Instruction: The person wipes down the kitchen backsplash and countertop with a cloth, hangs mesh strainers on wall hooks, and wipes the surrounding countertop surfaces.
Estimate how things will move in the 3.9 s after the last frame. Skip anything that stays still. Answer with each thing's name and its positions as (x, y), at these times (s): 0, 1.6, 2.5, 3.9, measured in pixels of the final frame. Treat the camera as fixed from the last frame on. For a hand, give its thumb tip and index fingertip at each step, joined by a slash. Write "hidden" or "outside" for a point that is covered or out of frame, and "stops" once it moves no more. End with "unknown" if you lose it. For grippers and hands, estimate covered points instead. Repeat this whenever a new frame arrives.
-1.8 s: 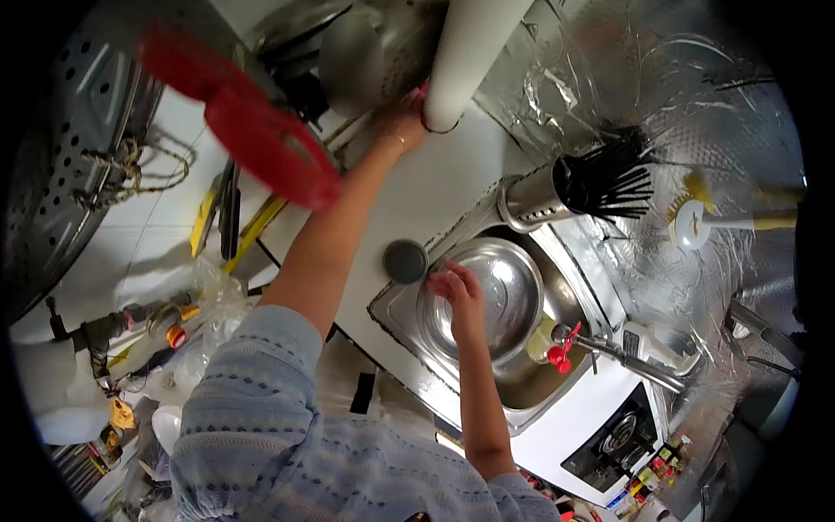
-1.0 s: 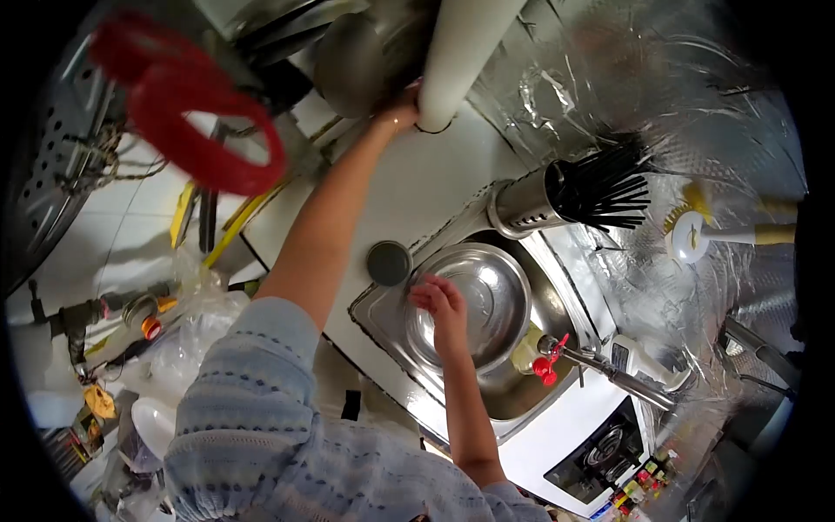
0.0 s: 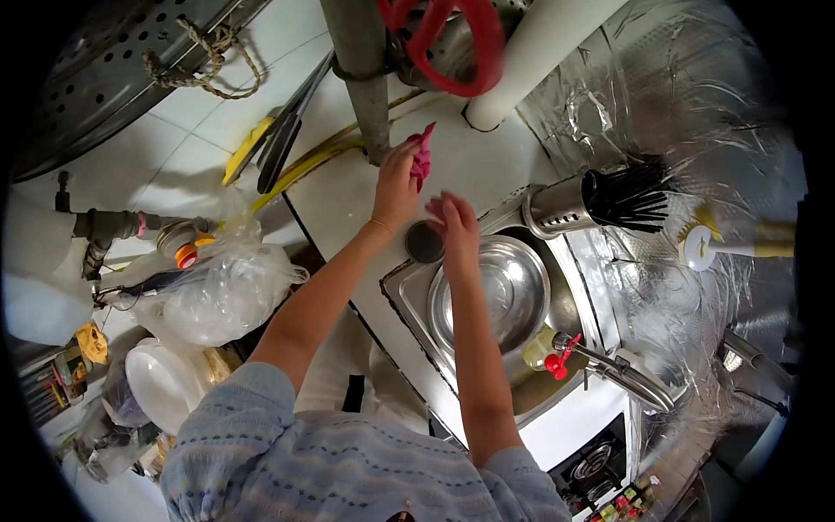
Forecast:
pink cloth: (420, 157) hidden (411, 139) (308, 203)
left hand: (411, 174)/(417, 148) (389, 207)/(396, 201) (423, 164)/(422, 144) (332, 255)/(336, 249)
right hand: (449, 200)/(441, 193) (414, 111)/(412, 99) (398, 166)/(395, 151) (305, 223)/(291, 211)

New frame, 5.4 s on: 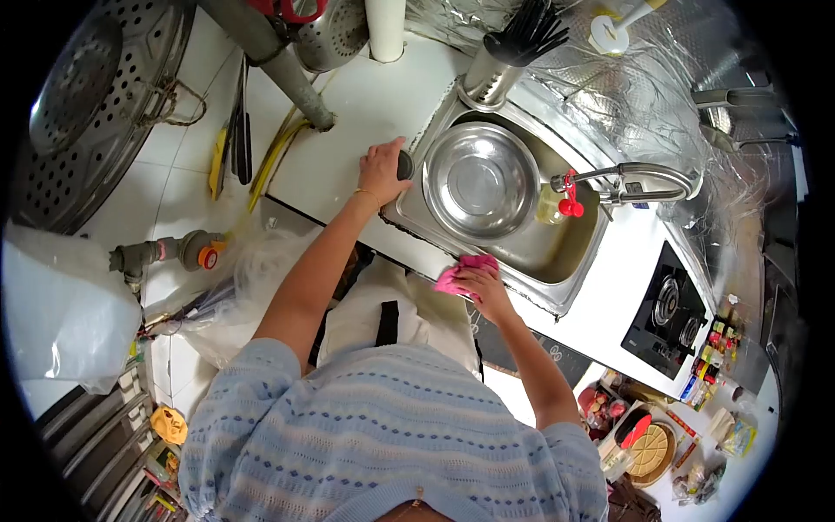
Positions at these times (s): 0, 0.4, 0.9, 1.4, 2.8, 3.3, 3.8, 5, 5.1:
pink cloth: (466, 275) (436, 132) (402, 133) (427, 59) (375, 162) (368, 187) (370, 184) (382, 185) (390, 186)
small round metal jar with dark lid: (401, 164) (368, 142) (364, 115) (364, 107) (366, 91) (368, 90) hidden (411, 27) (411, 27)
left hand: (407, 182)/(400, 138) (385, 147)/(355, 118) (381, 119)/(351, 95) (380, 109)/(352, 88) (371, 107)/(352, 83) (371, 100)/(365, 78) (428, 23)/(429, 23) (436, 62)/(434, 60) (423, 84)/(423, 79)
right hand: (470, 292)/(457, 280) (448, 144)/(445, 127) (394, 145)/(388, 125) (413, 74)/(414, 56) (369, 176)/(362, 153) (376, 202)/(354, 184) stops

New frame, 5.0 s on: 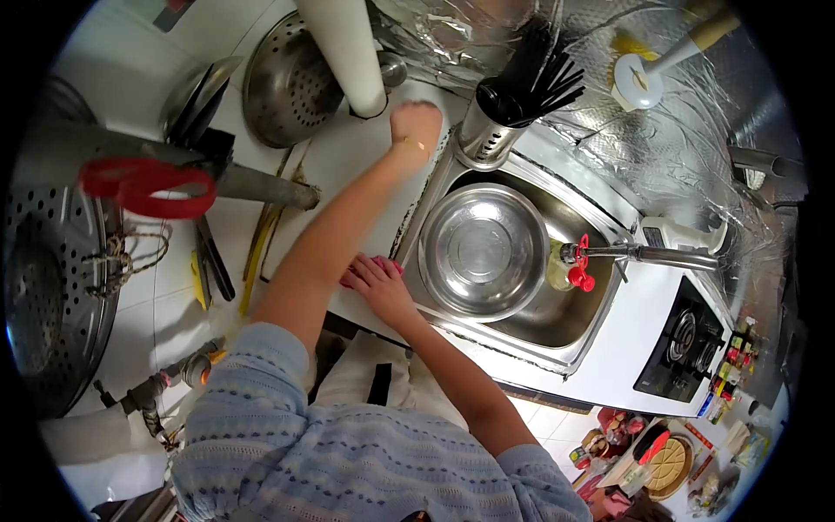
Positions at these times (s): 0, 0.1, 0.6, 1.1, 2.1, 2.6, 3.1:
pink cloth: (374, 270) (384, 269) (365, 185) (342, 316) (308, 289) (283, 254) (287, 236)
left hand: (422, 117)/(421, 113) (409, 149)/(409, 142) (314, 274)/(313, 263) (314, 317)/(315, 309) (340, 321)/(338, 311) (355, 319)/(342, 308) (356, 322)/(343, 310)
right hand: (363, 286)/(350, 270) (367, 286)/(352, 270) (378, 198)/(361, 179) (359, 320)/(334, 314) (314, 288)/(295, 294) (282, 264)/(268, 259) (285, 243)/(273, 240)

